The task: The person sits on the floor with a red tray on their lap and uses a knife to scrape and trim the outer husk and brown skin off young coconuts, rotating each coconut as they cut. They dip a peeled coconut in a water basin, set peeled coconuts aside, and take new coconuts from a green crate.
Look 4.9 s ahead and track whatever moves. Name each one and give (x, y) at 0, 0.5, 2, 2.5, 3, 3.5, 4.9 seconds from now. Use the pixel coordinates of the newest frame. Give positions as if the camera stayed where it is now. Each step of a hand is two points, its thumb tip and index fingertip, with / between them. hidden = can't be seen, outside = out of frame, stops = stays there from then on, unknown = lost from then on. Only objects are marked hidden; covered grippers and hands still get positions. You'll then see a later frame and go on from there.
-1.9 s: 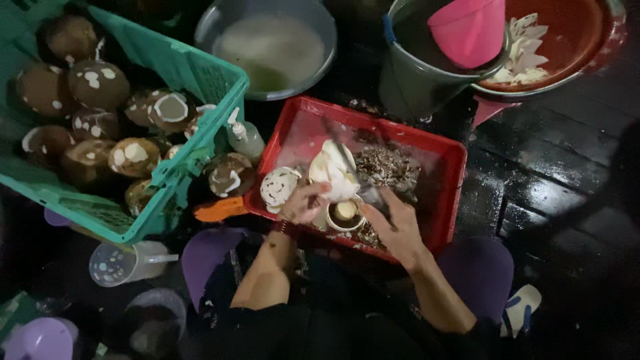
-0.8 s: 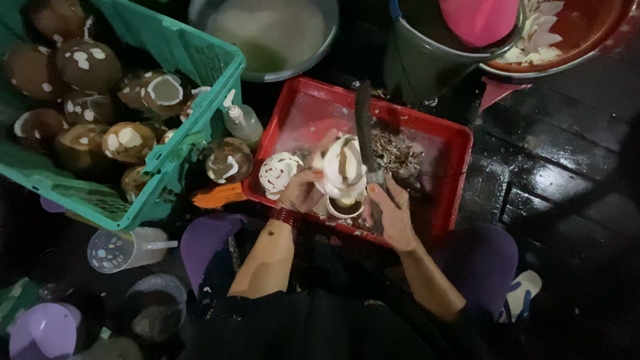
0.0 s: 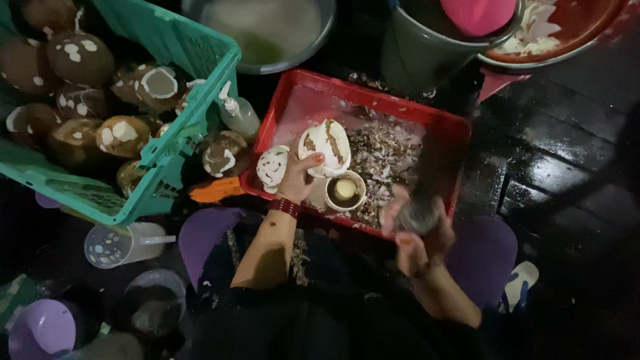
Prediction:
peeled coconut with brown streaks: (325, 148) (313, 143) (344, 179) (343, 179) (340, 178) (345, 177) (346, 183)
large knife with gray handle: (424, 195) (366, 147) (409, 147) stops
left hand: (320, 158)/(316, 128) (299, 142)/(312, 128) (355, 212)/(337, 153) (350, 210)/(337, 153) (348, 209)/(334, 154) (354, 205)/(339, 154) (332, 177)/(332, 161)
right hand: (387, 214)/(388, 198) (378, 189)/(370, 184) (379, 163)/(369, 151) (382, 181)/(385, 167) (402, 178)/(398, 163) (385, 194)/(389, 170) (360, 169)/(369, 157)

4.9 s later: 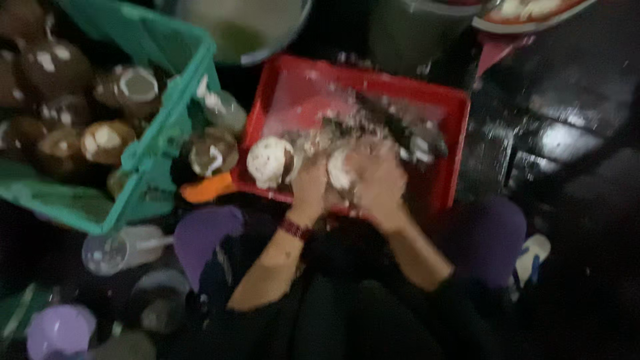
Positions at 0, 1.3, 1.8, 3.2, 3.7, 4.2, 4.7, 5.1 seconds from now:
peeled coconut with brown streaks: (343, 170) (345, 160) (333, 164) (343, 167) (340, 163) (335, 159) (338, 165) (358, 142)
left hand: (329, 165)/(327, 149) (345, 182)/(326, 129) (317, 162)/(317, 150) (326, 164)/(307, 143) (323, 163)/(282, 145) (318, 163)/(287, 146) (320, 167)/(317, 142) (311, 143)/(307, 128)
right hand: (354, 155)/(363, 142) (357, 169)/(360, 130) (401, 162)/(401, 151) (392, 154)/(395, 144) (382, 210)/(390, 188) (373, 203)/(383, 193) (352, 169)/(350, 138) (397, 119)/(408, 116)

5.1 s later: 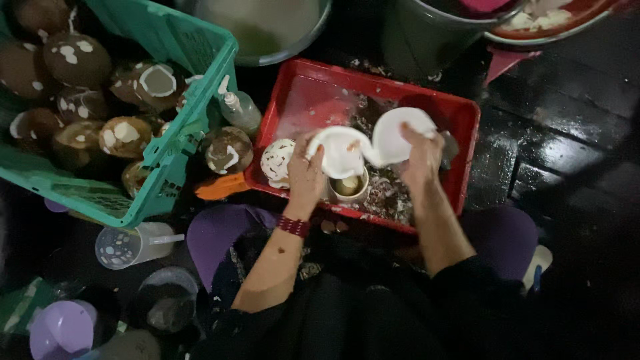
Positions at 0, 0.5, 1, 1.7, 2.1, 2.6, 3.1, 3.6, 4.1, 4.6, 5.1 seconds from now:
peeled coconut with brown streaks: (368, 146) (308, 46) (296, 49) (335, 45) (417, 144) hidden hidden hidden hidden hidden hidden
peeled coconut with brown speckles: (279, 161) (279, 161) (279, 161) (279, 161) (279, 161) (282, 162) (285, 162) (286, 155) (318, 151) (339, 167) (344, 166)
slim knife: hidden hidden hidden hidden hidden hidden hidden (423, 95) (437, 119) stops
left hand: (322, 145)/(319, 131) (294, 60)/(258, 24) (263, 45)/(259, 44) (296, 52)/(284, 40) (391, 133)/(382, 113) (300, 131)/(292, 113) (269, 147)/(257, 131) (301, 175)/(281, 137) (292, 155)/(306, 143) (362, 186)/(327, 145) (362, 187)/(335, 142)
right hand: (407, 125)/(417, 122) (333, 43)/(339, 5) (297, 31)/(297, 5) (348, 26)/(360, 24) (430, 133)/(422, 134) (554, 36)/(574, 11) (398, 171)/(400, 146) (432, 124)/(439, 104) (404, 147)/(408, 122) (412, 154)/(403, 143) (385, 175)/(387, 153)

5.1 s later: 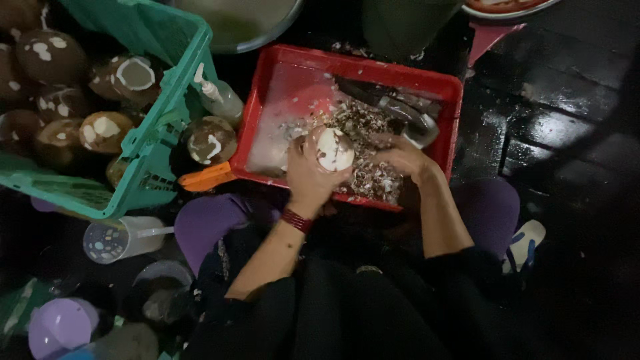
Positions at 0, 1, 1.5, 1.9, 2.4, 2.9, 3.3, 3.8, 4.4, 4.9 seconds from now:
small metal peeler: hidden (344, 125) (355, 131) (363, 136) (348, 127) (346, 127) (345, 127) (349, 121) (355, 138) (333, 118)
left hand: (351, 171)/(321, 127) (340, 173)/(319, 137) (349, 177)/(331, 131) (352, 175)/(323, 128) (348, 171)/(328, 131) (348, 179)/(327, 133) (332, 173)/(330, 135) (345, 178)/(329, 134) (353, 174)/(315, 136) (330, 164)/(311, 142)
right hand: (374, 159)/(376, 137) (343, 142)/(339, 141) (343, 147)/(341, 143) (356, 127)/(348, 122) (343, 139)/(340, 132) (345, 140)/(339, 126) (346, 138)/(356, 127) (344, 140)/(349, 129) (355, 145)/(352, 138) (335, 144)/(331, 127)

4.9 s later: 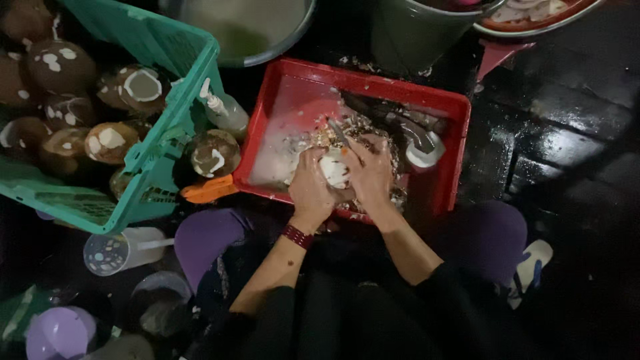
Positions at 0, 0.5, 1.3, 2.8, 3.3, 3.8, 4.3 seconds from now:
peeled coconut with brown speckles: (334, 169) (328, 168) (334, 169) (295, 132) (297, 132) (288, 141) (297, 129)
large knife with gray handle: (390, 117) (390, 117) (390, 117) (386, 144) (313, 143) (334, 170) (309, 140)
small metal peeler: (338, 133) (359, 155) (372, 153) hidden hidden hidden hidden
left hand: (333, 177)/(315, 154) (348, 189)/(308, 148) (343, 201)/(318, 149) (271, 141)/(289, 123) (288, 145)/(285, 129) (249, 130)/(277, 114) (256, 140)/(290, 124)
right hand: (339, 158)/(336, 141) (364, 154)/(359, 152) (369, 147)/(366, 144) (356, 179)/(367, 153) (328, 190)/(337, 166) (346, 204)/(349, 173) (330, 188)/(341, 166)

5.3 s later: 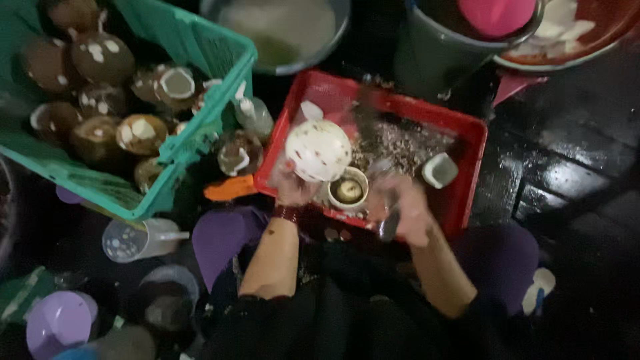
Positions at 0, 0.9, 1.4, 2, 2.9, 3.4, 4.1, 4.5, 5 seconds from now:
peeled coconut with brown speckles: (318, 150) (311, 153) (340, 176) (352, 171) (283, 152) (324, 111) (305, 67) (304, 32) (394, 99)
large knife with gray handle: (374, 155) (382, 136) (420, 160) (420, 160) (420, 160) (420, 160) hidden hidden hidden
left hand: (288, 155)/(310, 132) (291, 144)/(301, 136) (355, 188)/(331, 159) (348, 184)/(334, 153) (288, 163)/(269, 140) (324, 117)/(303, 102) (269, 50)/(269, 54) (262, 22)/(264, 30) (383, 107)/(364, 92)
right hand: (384, 191)/(366, 175) (387, 177)/(385, 171) (353, 200)/(353, 161) (369, 184)/(378, 154) (314, 121)/(313, 111) (323, 135)/(320, 127) (306, 49)/(312, 33) (330, 43)/(325, 16) (402, 104)/(417, 87)

